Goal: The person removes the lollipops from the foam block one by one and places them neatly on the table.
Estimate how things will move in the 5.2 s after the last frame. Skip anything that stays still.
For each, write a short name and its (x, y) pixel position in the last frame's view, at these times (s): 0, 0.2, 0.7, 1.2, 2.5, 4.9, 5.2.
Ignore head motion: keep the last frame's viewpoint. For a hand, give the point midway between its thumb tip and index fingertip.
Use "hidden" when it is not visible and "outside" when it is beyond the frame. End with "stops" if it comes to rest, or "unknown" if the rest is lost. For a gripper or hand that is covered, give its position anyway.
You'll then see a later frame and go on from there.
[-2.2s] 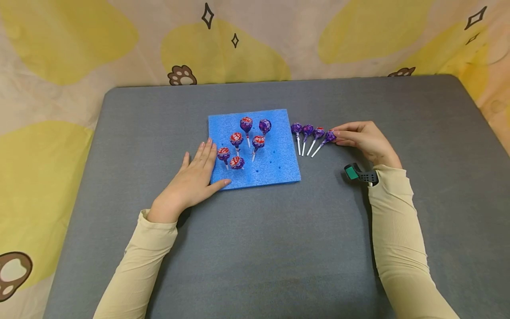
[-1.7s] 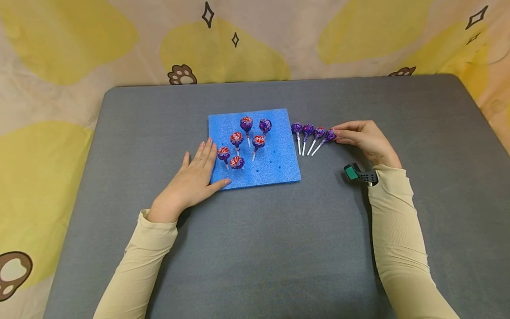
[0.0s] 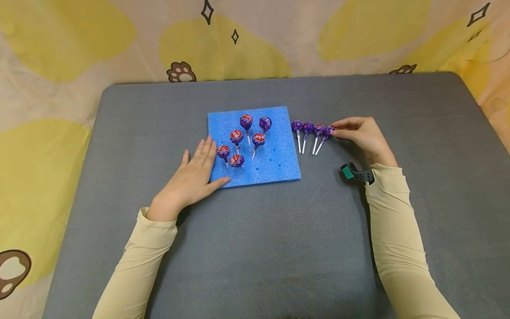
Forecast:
right hand: (327, 129) (328, 128) (330, 119) (310, 120) (258, 141) stops

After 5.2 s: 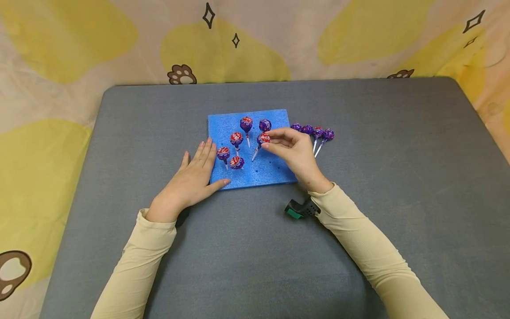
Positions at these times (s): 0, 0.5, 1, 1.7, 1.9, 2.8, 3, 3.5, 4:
purple-wrapped lollipop: (262, 143) (265, 141) (272, 138) (288, 134) (291, 134) (314, 131) (319, 130) (329, 134) (341, 141)
right hand: (261, 140) (264, 139) (272, 135) (288, 130) (290, 130) (313, 126) (317, 125) (329, 128) (341, 136)

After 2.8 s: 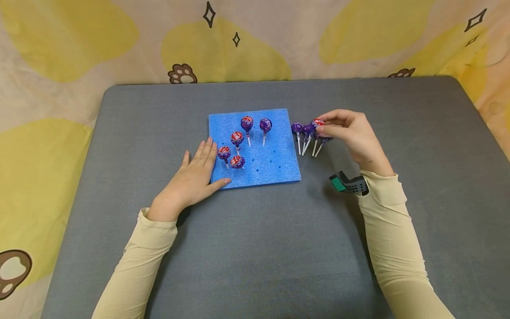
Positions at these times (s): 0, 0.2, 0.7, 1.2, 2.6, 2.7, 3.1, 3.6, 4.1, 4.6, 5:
purple-wrapped lollipop: (316, 129) (319, 129) (330, 132) (343, 140) (340, 141) stops
right hand: (314, 125) (318, 124) (330, 127) (342, 135) (341, 135) (341, 135) (344, 131) (339, 123) (328, 121) (304, 126) (280, 123)

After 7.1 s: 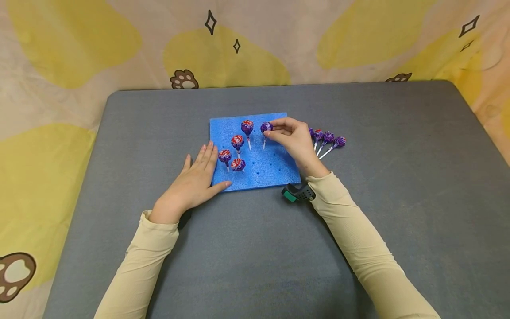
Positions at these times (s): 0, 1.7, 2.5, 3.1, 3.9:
purple-wrapped lollipop: (266, 130) (312, 129) (345, 141) (351, 146) (349, 150)
right hand: (264, 129) (313, 128) (345, 139) (353, 145) (351, 149)

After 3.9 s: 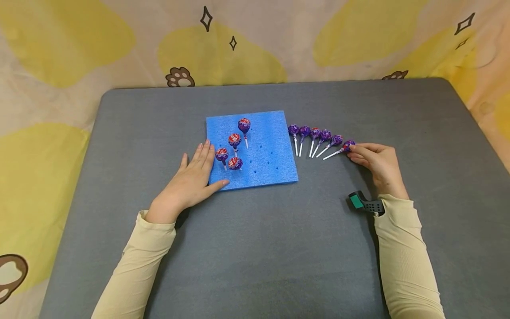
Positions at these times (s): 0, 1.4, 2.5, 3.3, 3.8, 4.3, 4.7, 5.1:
right hand: (348, 147) (348, 143) (301, 114) (253, 113) (245, 118) (241, 122) stops

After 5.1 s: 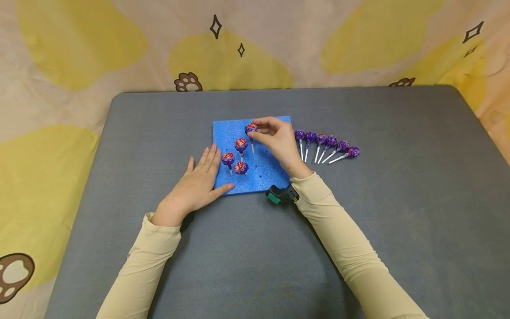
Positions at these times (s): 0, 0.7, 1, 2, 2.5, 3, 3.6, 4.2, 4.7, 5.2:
purple-wrapped lollipop: (251, 132) (260, 132) (261, 133) (276, 122) (287, 123) (304, 126) (311, 128) (337, 141) (359, 156) (358, 160)
right hand: (248, 128) (257, 126) (257, 127) (275, 116) (287, 120) (303, 122) (311, 124) (338, 137) (363, 154) (362, 159)

